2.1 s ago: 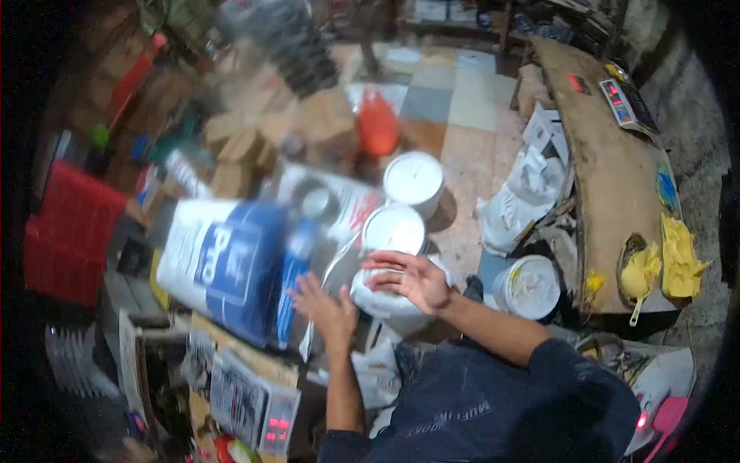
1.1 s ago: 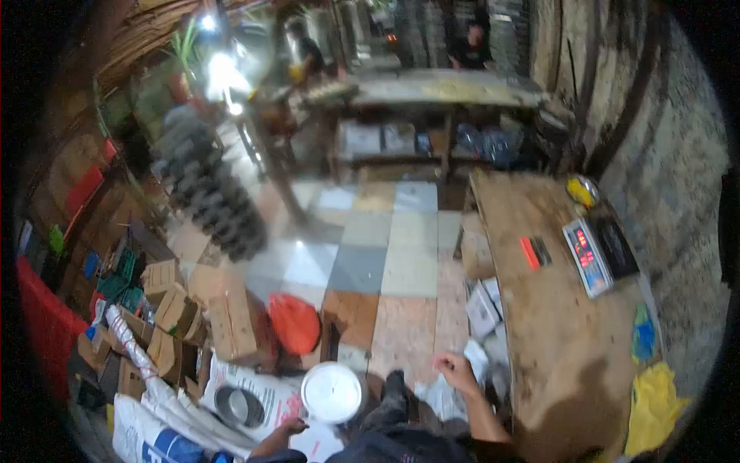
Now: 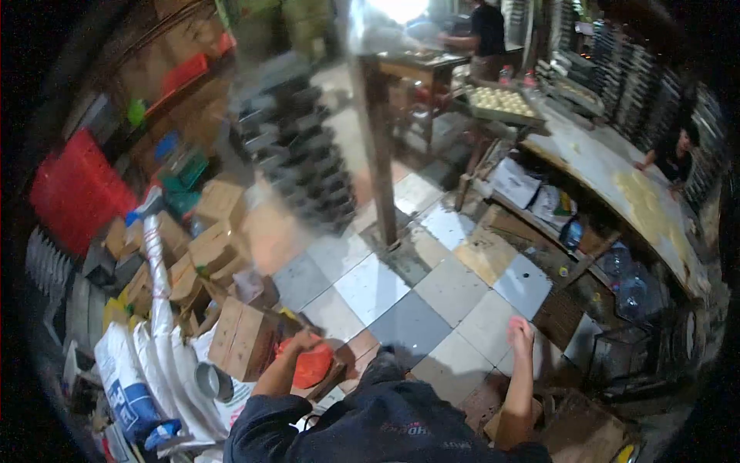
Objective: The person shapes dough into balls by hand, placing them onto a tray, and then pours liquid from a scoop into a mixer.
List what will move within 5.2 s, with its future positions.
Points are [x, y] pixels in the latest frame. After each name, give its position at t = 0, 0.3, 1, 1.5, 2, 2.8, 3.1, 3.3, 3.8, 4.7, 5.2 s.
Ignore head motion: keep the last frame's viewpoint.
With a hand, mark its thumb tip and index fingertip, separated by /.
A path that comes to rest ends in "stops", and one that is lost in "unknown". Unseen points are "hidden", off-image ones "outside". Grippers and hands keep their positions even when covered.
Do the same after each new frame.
deep rectangular metal baking tray: [273, 79] [273, 79] [278, 70] [271, 84] [368, 131] [500, 111] [501, 100] [503, 98] stops
small pale dough ball: hidden hidden hidden hidden hidden hidden hidden hidden hidden [627, 183] [595, 171]
small pale dough ball: hidden hidden hidden hidden hidden hidden hidden hidden hidden [629, 191] [597, 190]
left hand: [322, 336]/[316, 333] [291, 232]/[275, 219] [247, 81]/[231, 87] [242, 111]/[241, 117] [361, 191]/[357, 199] [477, 122]/[482, 128] [488, 105]/[487, 106] [488, 102]/[490, 106] [551, 86]/[544, 83] [622, 187]/[620, 196] [593, 180]/[588, 182]
right hand: [513, 325]/[510, 317] [463, 247]/[460, 243] [500, 342]/[497, 346] [519, 293]/[522, 298] [554, 282]/[557, 285] [561, 205]/[560, 199] [609, 227]/[609, 227] [613, 251]/[613, 251] [621, 202]/[621, 204] [626, 191]/[624, 193] [596, 194]/[592, 201]

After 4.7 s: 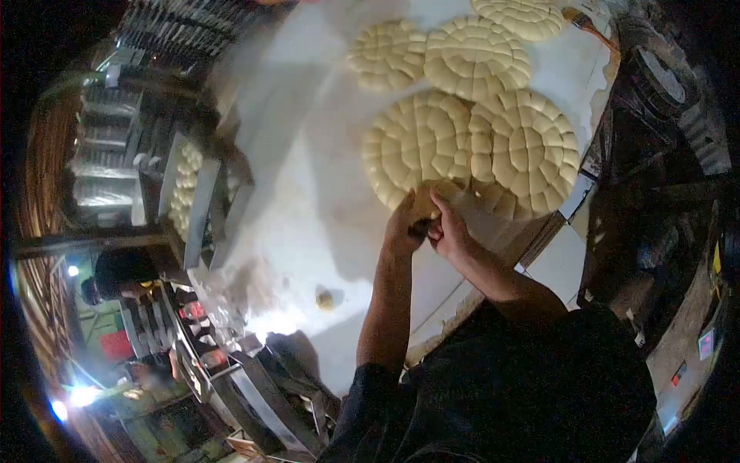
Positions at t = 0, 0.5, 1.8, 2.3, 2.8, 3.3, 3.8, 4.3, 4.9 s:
small pale dough ball: [421, 201] [409, 319] [317, 334] [323, 328] [334, 327] [301, 447] [311, 446] stops
small pale dough ball: [441, 192] [441, 291] [383, 258] [384, 269] [377, 272] [293, 422] [300, 434] stops
small pale dough ball: hidden hidden hidden hidden hidden hidden hidden [381, 185] [382, 268]
left hand: [416, 194]/[429, 192] [413, 323]/[410, 318] [321, 324]/[319, 323] [318, 320]/[320, 318] [338, 324]/[329, 320] [303, 446]/[288, 444] [298, 424]/[279, 415] [392, 184]/[382, 188] [386, 265]/[379, 267]
right hand: [433, 196]/[437, 203] [441, 311]/[444, 302] [373, 275]/[371, 270] [367, 276]/[366, 272] [360, 287]/[356, 284] [281, 438]/[272, 433] [317, 371]/[318, 369] [411, 262]/[403, 265] [405, 269]/[418, 259]

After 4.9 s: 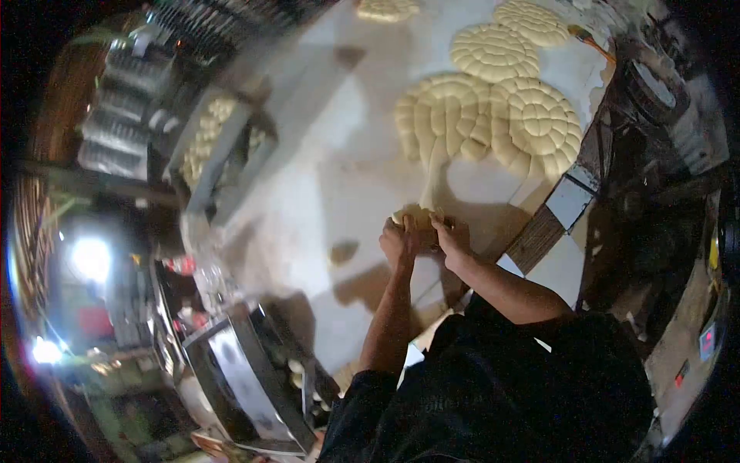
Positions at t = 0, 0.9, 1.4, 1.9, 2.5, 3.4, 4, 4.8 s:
small pale dough ball: [404, 216] [352, 264] [326, 287] [331, 282] [278, 433] hidden hidden [295, 432]
small pale dough ball: [427, 218] [430, 208] [402, 214] [395, 208] [269, 391] hidden hidden [283, 415]
small pale dough ball: hidden hidden hidden hidden hidden [400, 131] [402, 157] [334, 333]
small pale dough ball: hidden hidden hidden hidden hidden hidden [424, 144] [427, 233]
left hand: [410, 210]/[400, 218] [320, 291]/[318, 290] [328, 272]/[321, 274] [326, 276]/[325, 274] [274, 430]/[261, 427] [399, 128]/[393, 121] [401, 144]/[405, 151] [332, 322]/[334, 321]
right hand: [428, 214]/[439, 214] [412, 212]/[419, 200] [387, 211]/[387, 206] [374, 208]/[373, 204] [256, 409]/[244, 402] [429, 212]/[430, 212] [416, 148]/[412, 157] [429, 225]/[440, 212]

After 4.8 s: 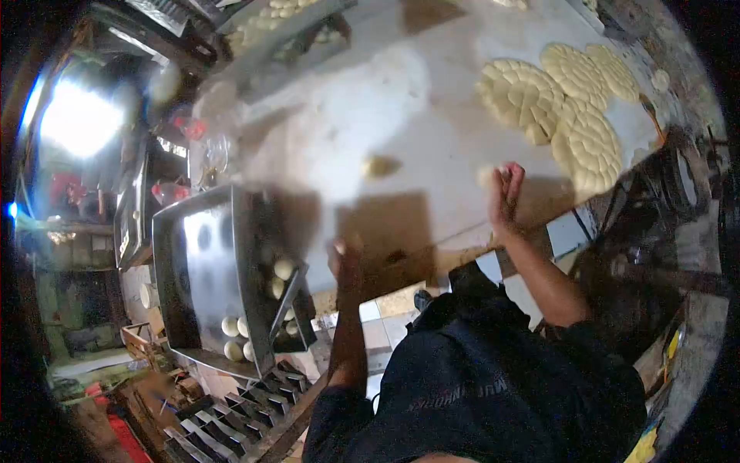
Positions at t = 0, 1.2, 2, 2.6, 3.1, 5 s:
small pale dough ball: [340, 248] [317, 208] [218, 350] hidden hidden [218, 350]
small pale dough ball: [489, 177] [472, 127] [210, 330] stops
small pale dough ball: hidden hidden hidden hidden [482, 79] [344, 198]
left hand: [343, 235]/[343, 235] [309, 208]/[311, 197] [222, 348]/[214, 340] [483, 147]/[473, 118] [507, 76]/[496, 76] [357, 181]/[353, 179]
right hand: [486, 174]/[497, 168] [458, 117]/[461, 115] [205, 343]/[194, 335] [489, 178]/[492, 178] [502, 166]/[505, 163] [472, 135]/[475, 130]

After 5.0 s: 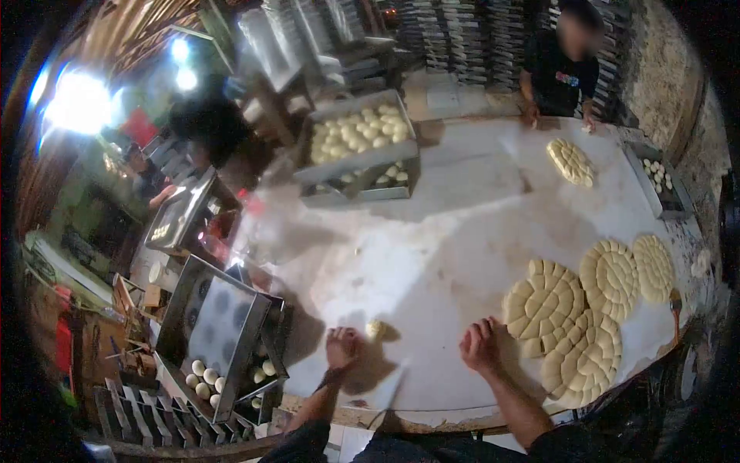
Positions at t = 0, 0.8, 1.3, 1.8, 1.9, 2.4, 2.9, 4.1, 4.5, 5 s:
small pale dough ball: [342, 340] [330, 396] [187, 367] stops
small pale dough ball: [476, 341] [502, 347] [181, 358] [189, 357] stops
small pale dough ball: hidden hidden hidden hidden hidden [545, 267] [462, 280] [362, 388] [362, 366] [352, 407]
small pale dough ball: hidden hidden hidden hidden hidden hidden hidden [440, 392] [447, 369] [456, 350]
left hand: [357, 335]/[355, 332] [341, 402]/[340, 381] [190, 367]/[188, 360] [301, 427]/[298, 411] [382, 418]/[392, 376] [547, 271]/[554, 255] [482, 269]/[475, 269] [382, 388]/[375, 376] [375, 363]/[371, 356] [368, 368]/[370, 357]
right hand: [469, 338]/[474, 334] [490, 343]/[490, 345] [169, 366]/[163, 358] [349, 355]/[351, 355] [420, 370]/[423, 369] [494, 380]/[498, 379] [493, 377]/[496, 377] [430, 388]/[436, 384] [438, 361]/[440, 356] [440, 343]/[440, 340]

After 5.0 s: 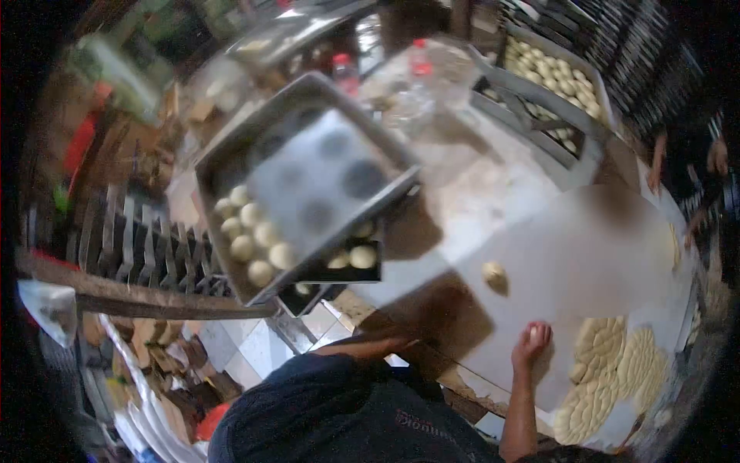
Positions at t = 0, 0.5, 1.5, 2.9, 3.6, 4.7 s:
small pale dough ball: [410, 338] [215, 171] hidden [218, 177] stops
small pale dough ball: [535, 336] [360, 204] hidden [228, 189] stops
small pale dough ball: hidden hidden hidden [466, 311] [456, 311] [471, 285]
small pale dough ball: hidden hidden hidden [486, 332] [509, 350] [491, 287]
left hand: [455, 306]/[461, 296] [221, 173]/[223, 163] [596, 369]/[614, 353] [466, 303]/[467, 300] [473, 312]/[469, 300] [488, 274]/[491, 264]
right hand: [533, 323]/[535, 320] [329, 197]/[338, 181] [542, 391]/[541, 394] [491, 331]/[507, 336] [505, 347]/[512, 346] [489, 277]/[489, 275]

